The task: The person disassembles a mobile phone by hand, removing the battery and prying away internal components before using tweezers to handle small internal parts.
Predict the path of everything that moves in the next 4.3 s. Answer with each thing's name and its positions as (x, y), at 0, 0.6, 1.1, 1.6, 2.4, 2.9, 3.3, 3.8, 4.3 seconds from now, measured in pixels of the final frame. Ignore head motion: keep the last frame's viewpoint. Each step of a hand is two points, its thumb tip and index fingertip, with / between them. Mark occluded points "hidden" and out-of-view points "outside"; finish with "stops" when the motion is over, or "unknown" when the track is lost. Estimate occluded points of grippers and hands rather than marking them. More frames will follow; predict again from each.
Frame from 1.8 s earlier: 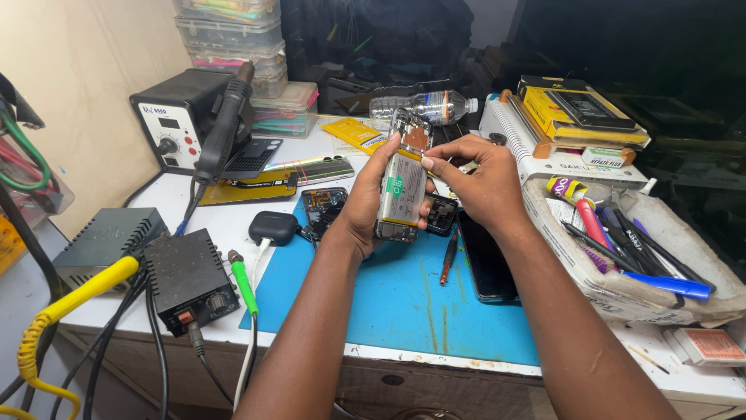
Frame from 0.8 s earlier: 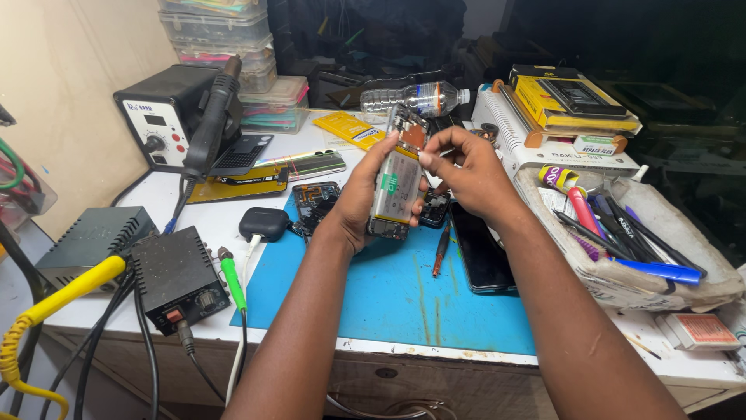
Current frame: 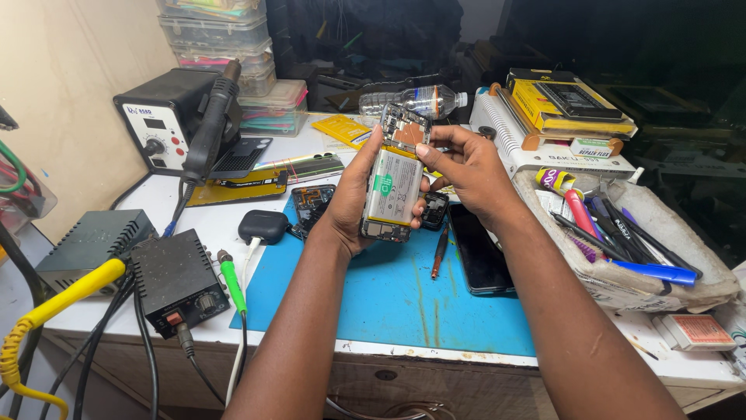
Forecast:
smartphone with back cover removed: (395, 174) (396, 174) (408, 184) (402, 186) (398, 185) (378, 164) (342, 153) (342, 171) (364, 180)
silver phone battery with yellow edges: (394, 188) (393, 187) (402, 199) (399, 199) (394, 198) (378, 176) (348, 162) (350, 181) hidden
left hand: (373, 126)/(426, 151) (372, 126)/(429, 158) (393, 134)/(437, 176) (387, 136)/(443, 179) (386, 133)/(430, 174) (345, 118)/(422, 139) (291, 125)/(372, 116) (275, 125)/(348, 129) (340, 119)/(364, 124)
right hand: (421, 152)/(419, 140) (424, 141)/(432, 116) (414, 154)/(425, 130) (427, 141)/(420, 127) (423, 165)/(429, 129) (408, 155)/(418, 130) (389, 197)/(397, 149) (387, 214)/(382, 176) (405, 162)/(399, 160)

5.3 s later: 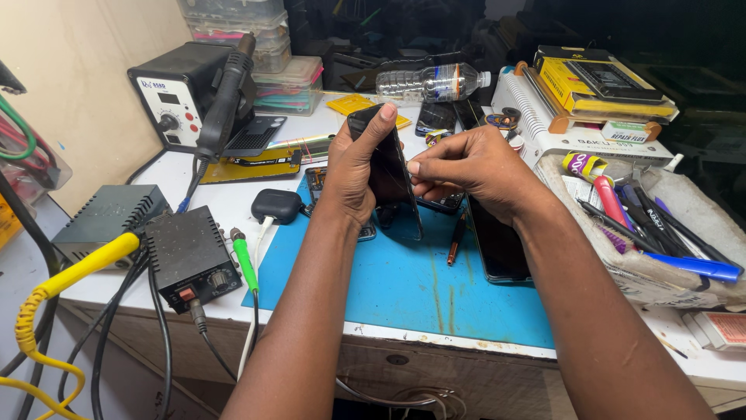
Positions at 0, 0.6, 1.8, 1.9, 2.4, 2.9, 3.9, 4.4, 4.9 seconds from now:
smartphone with back cover removed: (389, 173) (389, 173) (390, 174) (390, 174) (391, 175) (391, 175) (389, 169) (384, 162) (400, 130)
left hand: (388, 109)/(392, 121) (390, 110)/(393, 120) (390, 109)/(395, 119) (391, 109)/(394, 119) (392, 110)/(394, 120) (393, 110)/(395, 122) (383, 105)/(383, 117) (355, 98)/(373, 109) (356, 109)/(399, 113)
right hand: (416, 166)/(415, 170) (416, 168)/(416, 172) (417, 168)/(415, 171) (417, 167)/(416, 171) (417, 170)/(416, 172) (417, 170)/(418, 173) (411, 161)/(413, 166) (399, 180)/(407, 180) (420, 150)/(419, 147)

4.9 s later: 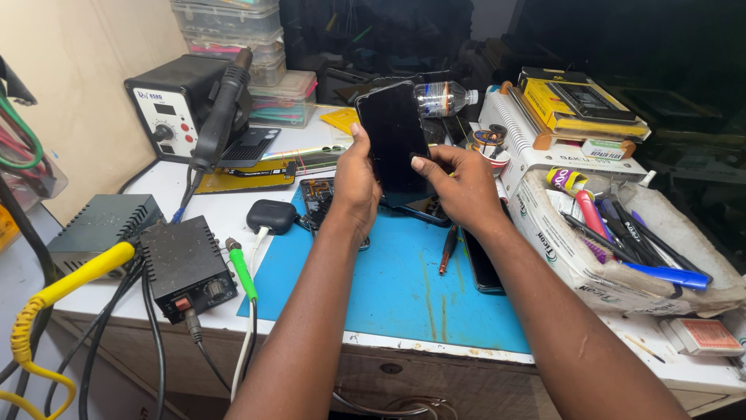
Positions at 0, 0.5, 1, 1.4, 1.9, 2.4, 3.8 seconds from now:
smartphone with back cover removed: (395, 145) (391, 143) (397, 148) (398, 154) (391, 164) (392, 169) (382, 152)
left hand: (353, 124)/(394, 128) (347, 123)/(385, 124) (355, 125)/(393, 136) (358, 127)/(394, 135) (346, 123)/(383, 129) (344, 116)/(391, 125) (413, 141)/(363, 141)
right hand: (414, 164)/(413, 160) (409, 164)/(415, 154) (414, 163)/(418, 166) (410, 171)/(420, 175) (405, 184)/(420, 183) (405, 191)/(418, 186) (406, 177)/(410, 166)

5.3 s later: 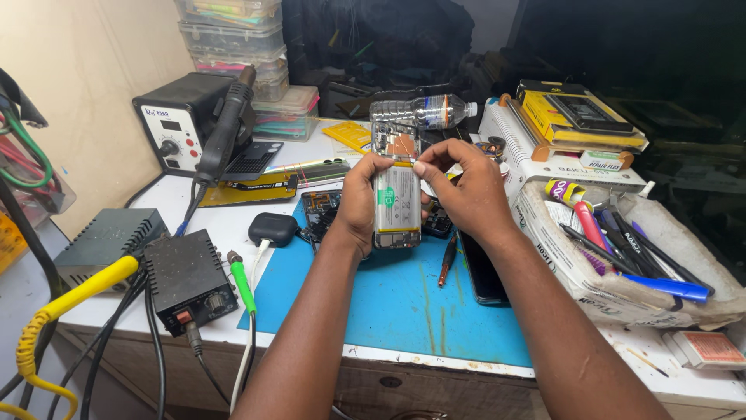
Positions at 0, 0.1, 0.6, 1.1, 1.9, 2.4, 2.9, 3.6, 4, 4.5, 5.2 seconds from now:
smartphone with back cover removed: (396, 187) (398, 187) (403, 191) (404, 194) (389, 184) (372, 177) (372, 177) (375, 179) (377, 179) (386, 177) (388, 179)
silver phone battery with yellow edges: (396, 198) (399, 198) (401, 205) (401, 208) (391, 195) (377, 188) (378, 188) (381, 191) (382, 190) (387, 183) (386, 181)
left hand: (385, 158)/(422, 169) (388, 160)/(424, 171) (399, 165)/(426, 178) (403, 168)/(427, 182) (379, 156)/(417, 165) (356, 152)/(390, 153) (365, 153)/(391, 157) (385, 158)/(392, 161) (374, 161)/(387, 161) (379, 166)/(399, 165) (363, 132)/(409, 149)
right hand: (417, 167)/(422, 162) (418, 168)/(423, 162) (422, 175)/(427, 169) (425, 179)/(431, 178) (422, 166)/(427, 163) (398, 189)/(401, 179) (378, 203)/(381, 191) (376, 208)/(382, 181) (377, 202)/(387, 200) (380, 196)/(393, 208) (379, 194)/(393, 213)

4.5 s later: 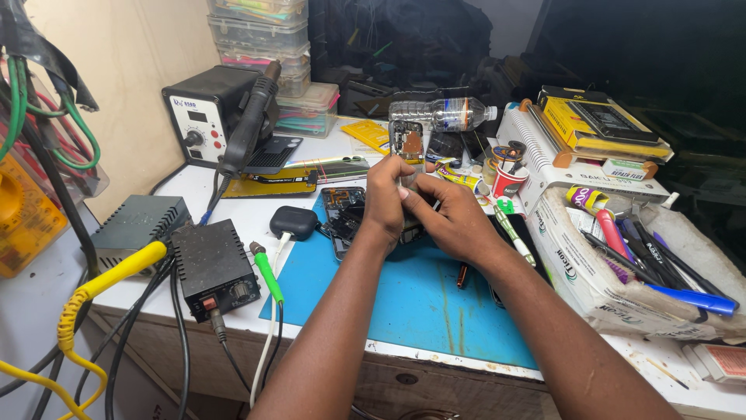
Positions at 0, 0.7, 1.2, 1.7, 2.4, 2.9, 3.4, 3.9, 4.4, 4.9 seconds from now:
smartphone with back cover removed: (409, 178) (412, 180) (396, 179) (391, 178) (389, 177) (397, 181) (402, 185) stops
silver phone battery with yellow edges: (410, 184) (411, 182) (423, 173) (434, 167) (477, 142) (436, 168) (430, 179) (418, 187) (415, 194) (409, 194)
left hand: (403, 167)/(422, 167) (391, 133)/(433, 152) (360, 132)/(410, 138) (344, 133)/(396, 125) (340, 140)/(398, 135) (402, 141)/(419, 152) (399, 170)/(416, 170) (399, 172)/(413, 177) (398, 172)/(411, 173) (391, 167)/(420, 165)
right hand: (404, 196)/(415, 209) (403, 195)/(415, 213) (429, 163)/(430, 189) (465, 149)/(458, 165) (508, 135)/(494, 147) (459, 148)/(455, 164) (448, 159)/(452, 171) (418, 179)/(423, 178) (414, 185)/(417, 183) (439, 164)/(429, 159)

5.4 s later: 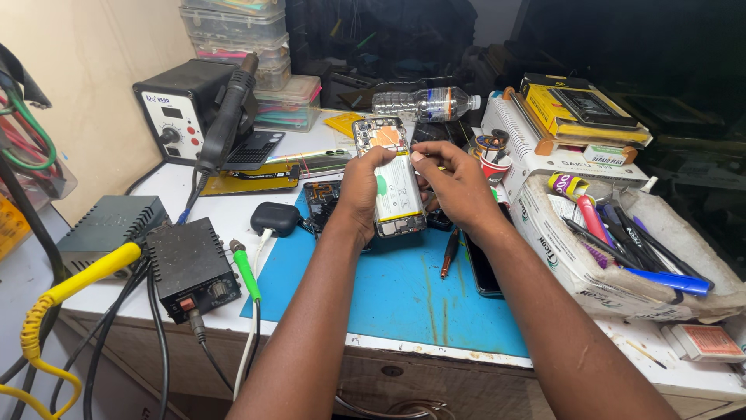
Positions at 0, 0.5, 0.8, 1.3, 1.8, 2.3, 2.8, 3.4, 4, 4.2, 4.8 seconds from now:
smartphone with back cover removed: (389, 176) (382, 173) (392, 173) (411, 154) (419, 163) (425, 164) (426, 165) (424, 164) (411, 167) (415, 167) (413, 181)
silver phone battery with yellow edges: (395, 187) (389, 182) (396, 181) (413, 166) (419, 175) (424, 177) (426, 179) (425, 177) (412, 178) stops
left hand: (389, 151)/(416, 156) (379, 147)/(407, 148) (377, 134)/(409, 139) (392, 144)/(405, 138) (404, 150)/(416, 147) (411, 153)/(420, 149) (414, 155)/(423, 148) (411, 155)/(420, 152) (394, 157)/(404, 150) (435, 168)/(414, 154) (437, 198)/(400, 150)
right hand: (417, 157)/(413, 150) (421, 156)/(415, 178) (412, 159)/(400, 181) (432, 148)/(418, 163) (443, 139)/(437, 146) (446, 140)/(444, 149) (446, 140)/(449, 151) (446, 142)/(443, 143) (431, 151)/(426, 141) (437, 152)/(429, 139) (444, 144)/(425, 153)

